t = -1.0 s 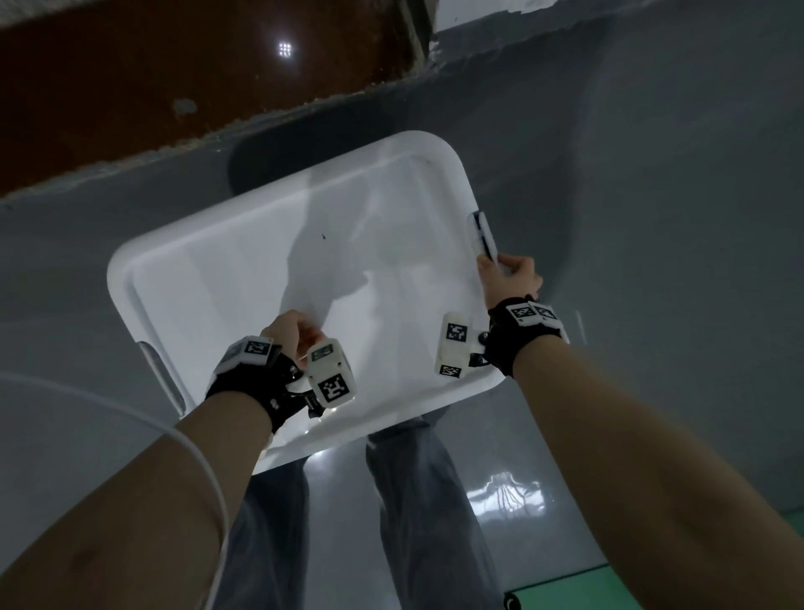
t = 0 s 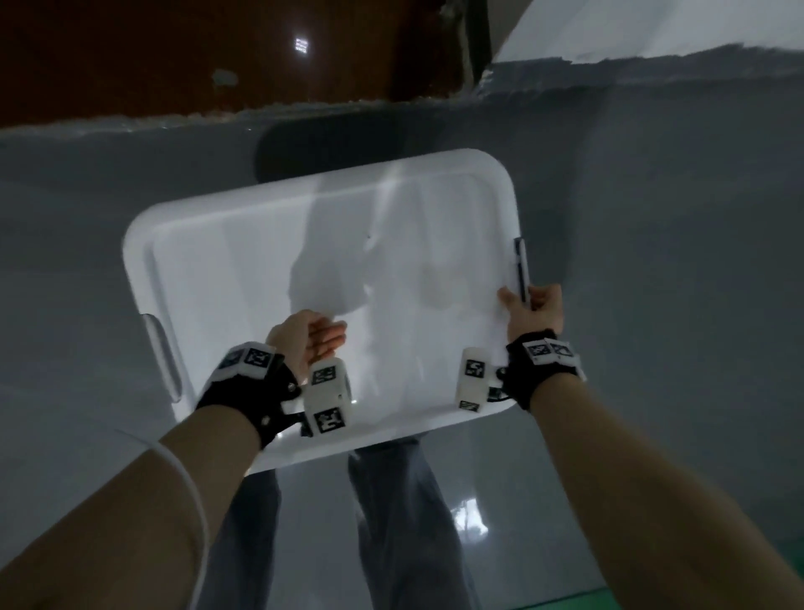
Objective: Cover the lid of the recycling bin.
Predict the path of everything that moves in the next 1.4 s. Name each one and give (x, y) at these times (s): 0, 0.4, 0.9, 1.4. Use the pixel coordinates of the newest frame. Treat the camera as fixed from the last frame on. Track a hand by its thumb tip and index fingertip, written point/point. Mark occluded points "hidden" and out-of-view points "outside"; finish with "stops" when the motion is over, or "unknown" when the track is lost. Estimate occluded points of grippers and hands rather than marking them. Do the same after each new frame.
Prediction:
left hand: (325, 319)/(333, 323) (313, 318)/(326, 322) (310, 319)/(328, 322) (305, 322)/(319, 328)
right hand: (503, 289)/(525, 295) (504, 292)/(514, 303) (494, 287)/(511, 285) (506, 301)/(525, 288)

